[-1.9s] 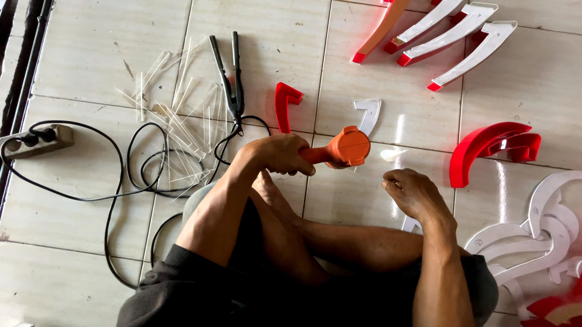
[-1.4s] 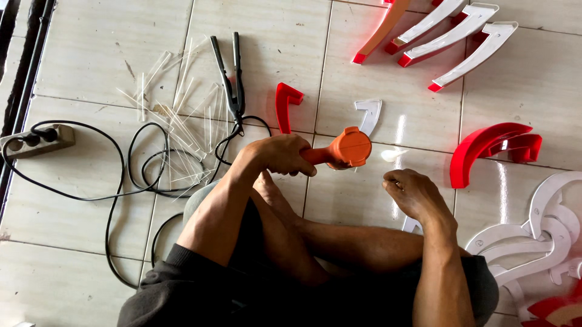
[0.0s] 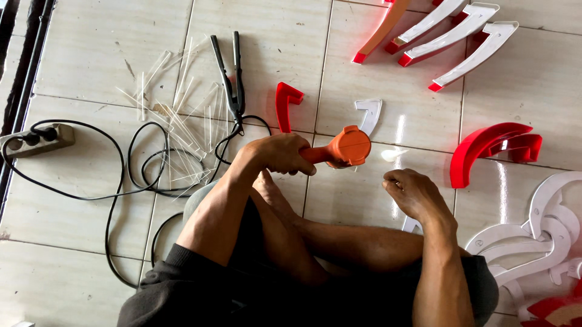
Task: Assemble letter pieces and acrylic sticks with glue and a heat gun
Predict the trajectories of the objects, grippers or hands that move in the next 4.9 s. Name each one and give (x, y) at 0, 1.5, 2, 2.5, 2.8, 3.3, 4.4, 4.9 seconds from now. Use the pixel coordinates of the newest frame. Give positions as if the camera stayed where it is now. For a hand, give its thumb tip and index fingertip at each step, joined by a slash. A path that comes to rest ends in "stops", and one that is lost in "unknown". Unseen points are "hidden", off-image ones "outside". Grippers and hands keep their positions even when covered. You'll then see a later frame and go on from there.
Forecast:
orange heat gun: (345, 150) (344, 161) (343, 155) (105, 171) (117, 229) stops
small red 7-shaped letter piece: (284, 103) (284, 103) (284, 103) (284, 103) (284, 103) (284, 103) (313, 119) (310, 154)
clear acrylic strip: hidden hidden hidden (329, 158) (330, 160) (331, 163) (345, 120) (346, 113)
left hand: (310, 173)/(307, 164) (321, 167)/(313, 166) (317, 165)/(312, 148) (131, 207)/(97, 194) (141, 250)/(110, 249) (225, 151)/(213, 123) (306, 119)/(306, 101) (308, 134)/(316, 135)
right hand: (386, 184)/(382, 180) (389, 185)/(386, 178) (389, 188)/(385, 186) (343, 168)/(340, 153) (328, 139)/(324, 130) (351, 173)/(355, 169) (373, 148)/(378, 144) (375, 141)/(382, 137)

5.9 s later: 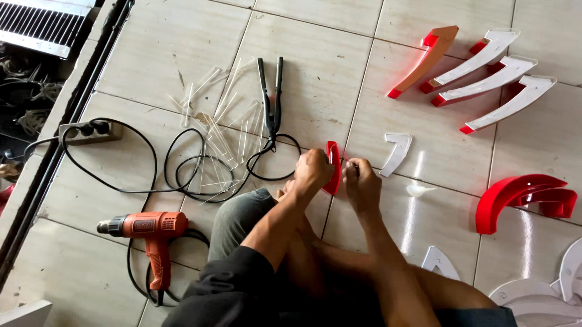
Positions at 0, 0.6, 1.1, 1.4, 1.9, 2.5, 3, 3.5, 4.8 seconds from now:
small red 7-shaped letter piece: (333, 168) (334, 162) (334, 159) (335, 158) (334, 159) (333, 155) stops
left hand: (330, 167)/(330, 164) (328, 166)/(327, 166) (328, 161)/(329, 160) (326, 159)/(330, 153) (326, 161)/(329, 154) (329, 156)/(327, 144) (330, 151)/(325, 149) (329, 151)/(327, 148) (328, 153)/(325, 141)
right hand: (349, 163)/(349, 164) (337, 166)/(341, 169) (337, 162)/(342, 158) (338, 162)/(339, 154) (336, 163)/(337, 157) (337, 162)/(338, 150) (333, 160)/(333, 146) (334, 163)/(332, 141) (329, 157)/(333, 136)

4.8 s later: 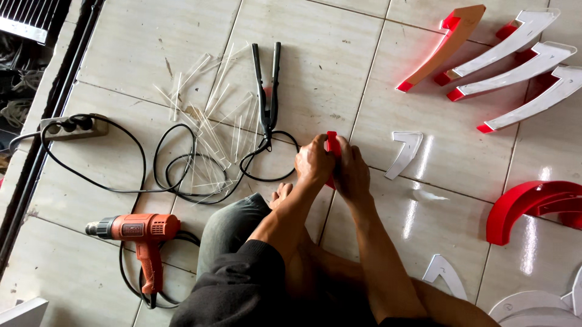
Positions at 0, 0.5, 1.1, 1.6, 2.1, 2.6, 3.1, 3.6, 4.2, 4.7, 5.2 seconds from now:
right hand: (330, 158)/(335, 134) (330, 165)/(336, 144) (332, 160)/(329, 142) (332, 151)/(343, 140) (328, 158)/(332, 142) (333, 152)/(343, 136) (336, 155)/(341, 138) (332, 153)/(341, 142) (334, 162)/(336, 153) stops

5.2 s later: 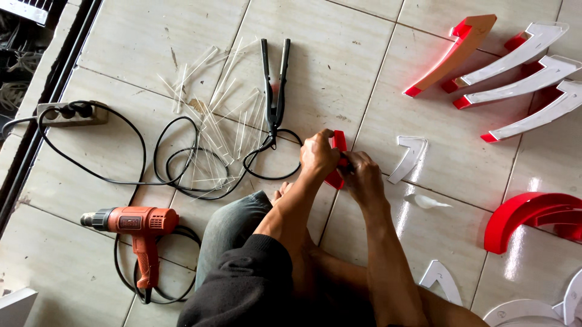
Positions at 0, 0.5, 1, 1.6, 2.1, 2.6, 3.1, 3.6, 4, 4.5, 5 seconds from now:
small red 7-shaped letter piece: (338, 156) (336, 158) (334, 159) (336, 159) (337, 172) (336, 165) (337, 167) (336, 170) (338, 159) stops
left hand: (334, 150)/(331, 134) (332, 153)/(328, 138) (330, 155)/(326, 145) (330, 146)/(326, 143) (331, 145)/(328, 142) (333, 155)/(329, 152) stops
right hand: (336, 167)/(341, 155) (336, 167)/(340, 156) (337, 167)/(342, 164) (337, 168)/(343, 164) (341, 169)/(341, 163) (344, 172)/(333, 161) (342, 173)/(336, 163) (343, 174)/(334, 166) (335, 169)/(342, 160) (337, 168)/(342, 157) (346, 169)/(346, 161)

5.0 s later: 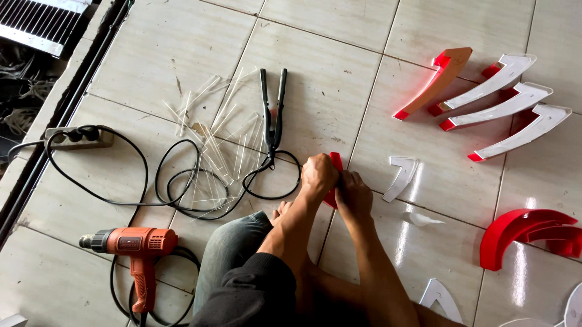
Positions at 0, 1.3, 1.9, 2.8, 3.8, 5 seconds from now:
left hand: (328, 170)/(327, 172) (332, 169)/(329, 169) (332, 169)/(329, 169) (333, 168)/(329, 170) (334, 169)/(331, 171) (365, 202)/(382, 191)
right hand: (341, 188)/(341, 180) (337, 183)/(339, 170) (339, 184)/(341, 169) (340, 184)/(342, 167) (344, 182)/(345, 170) (450, 213)/(456, 204)

